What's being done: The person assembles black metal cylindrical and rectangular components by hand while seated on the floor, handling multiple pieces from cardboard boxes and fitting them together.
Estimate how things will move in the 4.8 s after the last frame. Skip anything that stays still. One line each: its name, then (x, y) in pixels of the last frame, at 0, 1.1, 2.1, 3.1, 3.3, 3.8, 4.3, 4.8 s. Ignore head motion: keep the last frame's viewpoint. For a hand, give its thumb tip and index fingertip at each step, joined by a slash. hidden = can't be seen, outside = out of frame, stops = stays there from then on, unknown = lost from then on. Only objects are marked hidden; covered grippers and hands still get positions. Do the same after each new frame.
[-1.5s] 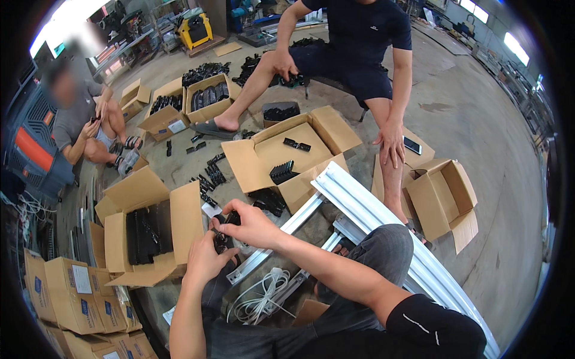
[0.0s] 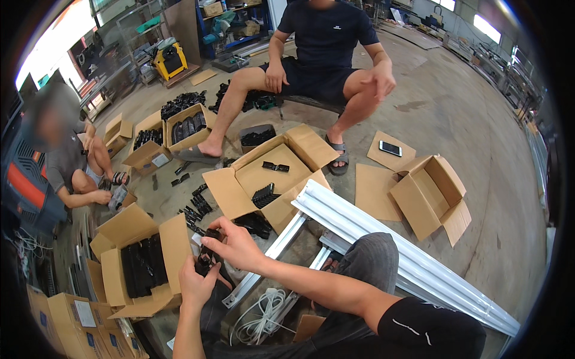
black metal pipe joint: (208, 251) (211, 253) hidden hidden hidden (229, 258) (247, 244) hidden
left hand: (217, 266)/(203, 266) (222, 267)/(208, 258) (244, 285)/(241, 273) (239, 293)/(241, 279) (244, 297)/(246, 282) (241, 282)/(232, 286) (253, 248)/(249, 255) (242, 228)/(244, 230)
right hand: (204, 240)/(214, 229) (207, 236)/(218, 229) (224, 240)/(224, 235) (223, 268)/(222, 258) (225, 272)/(225, 259) (314, 173)/(319, 154) (332, 157)/(333, 153) (318, 168)/(322, 158)

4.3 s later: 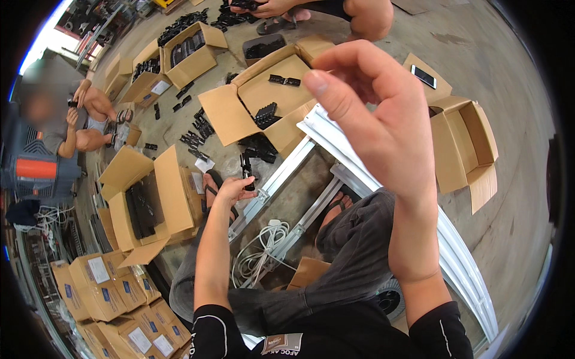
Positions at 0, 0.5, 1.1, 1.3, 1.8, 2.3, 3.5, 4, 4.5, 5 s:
left hand: (252, 177)/(249, 184) (246, 152)/(248, 153) (233, 169)/(231, 161) (225, 182)/(225, 175) (157, 209)/(151, 206) (164, 213)/(160, 212) (170, 225)/(158, 217) (169, 227)/(157, 216) (171, 227)/(161, 215) (171, 225)/(166, 219)
right hand: (312, 81)/(321, 73) (295, 96)/(307, 80) (281, 113)/(291, 98) (263, 134)/(277, 122) (251, 175)/(255, 156) (254, 173)/(255, 154) (245, 196)/(247, 176) (251, 197)/(251, 177) (248, 201)/(256, 184) (248, 202)/(256, 185)

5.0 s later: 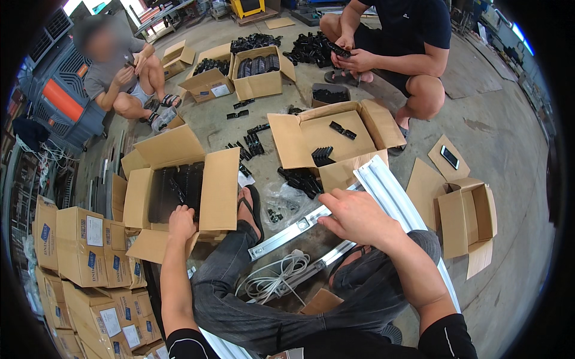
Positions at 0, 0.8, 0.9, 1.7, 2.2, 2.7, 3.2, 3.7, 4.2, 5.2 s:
black metal pipe joint (pair of halves): hidden (180, 202) (178, 197) (296, 209) (288, 210) (294, 212) stops
left hand: (194, 224)/(191, 216) (180, 197)/(178, 203) (168, 190)/(168, 193) (280, 201)/(274, 197) (279, 198)/(275, 210) (281, 205)/(284, 202) (284, 208)/(290, 201) (282, 205)/(280, 198) (283, 209)/(285, 202) (296, 216)/(296, 206)
right hand: (323, 219)/(332, 207) (321, 220)/(328, 206) (318, 221)/(325, 206) (301, 217)/(296, 223) (293, 219)/(294, 220) (298, 220)/(294, 221) (292, 222)/(293, 218) (294, 217)/(292, 216) (291, 224)/(290, 221) (294, 232)/(301, 219)

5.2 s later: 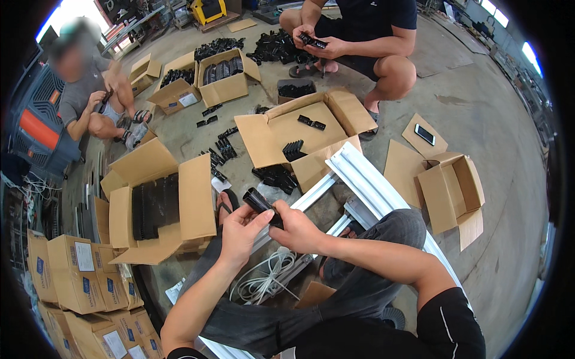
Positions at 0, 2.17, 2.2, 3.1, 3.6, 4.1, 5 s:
black metal pipe joint (pair of halves): (266, 210) (153, 220) (154, 220) (181, 213) (210, 212) (217, 203) (220, 206)
small black bolt: hidden hidden hidden (219, 188) (218, 201) hidden hidden
left hand: (269, 213)/(269, 203) (134, 221)/(144, 210) (134, 221)/(144, 209) (174, 214)/(175, 200) (213, 217)/(209, 201) (227, 215)/(220, 202) (226, 217)/(213, 202)
right hand: (271, 229)/(276, 215) (274, 209)/(273, 208) (274, 210)/(273, 209) (223, 187)/(221, 183) (225, 200)/(220, 194) (230, 200)/(225, 196) (232, 196)/(230, 196)

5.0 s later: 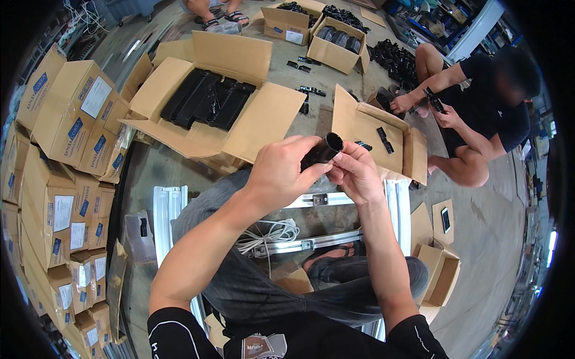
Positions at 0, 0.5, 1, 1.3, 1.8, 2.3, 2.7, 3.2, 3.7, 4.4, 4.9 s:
black metal pipe joint (pair of halves): (320, 153) (321, 155) (324, 156) (325, 158) (324, 155) (323, 151) (316, 146) (316, 158) (312, 159) (281, 136) (268, 131)
left hand: (324, 168)/(318, 145) (325, 170)/(319, 145) (323, 172)/(320, 150) (324, 174)/(321, 154) (319, 168)/(316, 150) (317, 166)/(312, 148) (311, 162)/(307, 144) (315, 171)/(310, 148) (312, 172)/(314, 166) (287, 127)/(287, 123) (268, 128)/(273, 121)
right hand: (337, 153)/(334, 152) (336, 155)/(334, 152) (335, 157)/(332, 154) (337, 159)/(333, 156) (336, 155)/(330, 153) (334, 155)/(325, 153) (336, 149)/(322, 148) (324, 150)/(321, 157) (329, 147)/(326, 143) (302, 169)/(303, 170) (289, 179)/(288, 179)

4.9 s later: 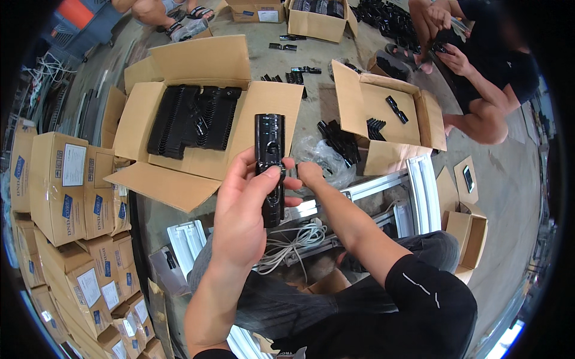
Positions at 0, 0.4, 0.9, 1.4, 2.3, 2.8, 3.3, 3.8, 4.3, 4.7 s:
black metal pipe joint (pair of halves): (270, 169) (264, 167) (257, 166) (270, 164) (338, 170) (332, 169) stops
left hand: (270, 169)/(273, 150) (266, 167)/(266, 147) (261, 166)/(258, 147) (277, 166)/(269, 144) (347, 188)/(337, 157) (343, 187)/(332, 157) stops
right hand: (303, 173)/(303, 173) (305, 175)/(304, 175) (307, 177)/(308, 174) (305, 163)/(306, 163) (356, 179)/(363, 170) (354, 180)/(359, 168) (356, 180)/(361, 172) (356, 183)/(363, 173) (352, 181)/(360, 174) (352, 180)/(359, 171)

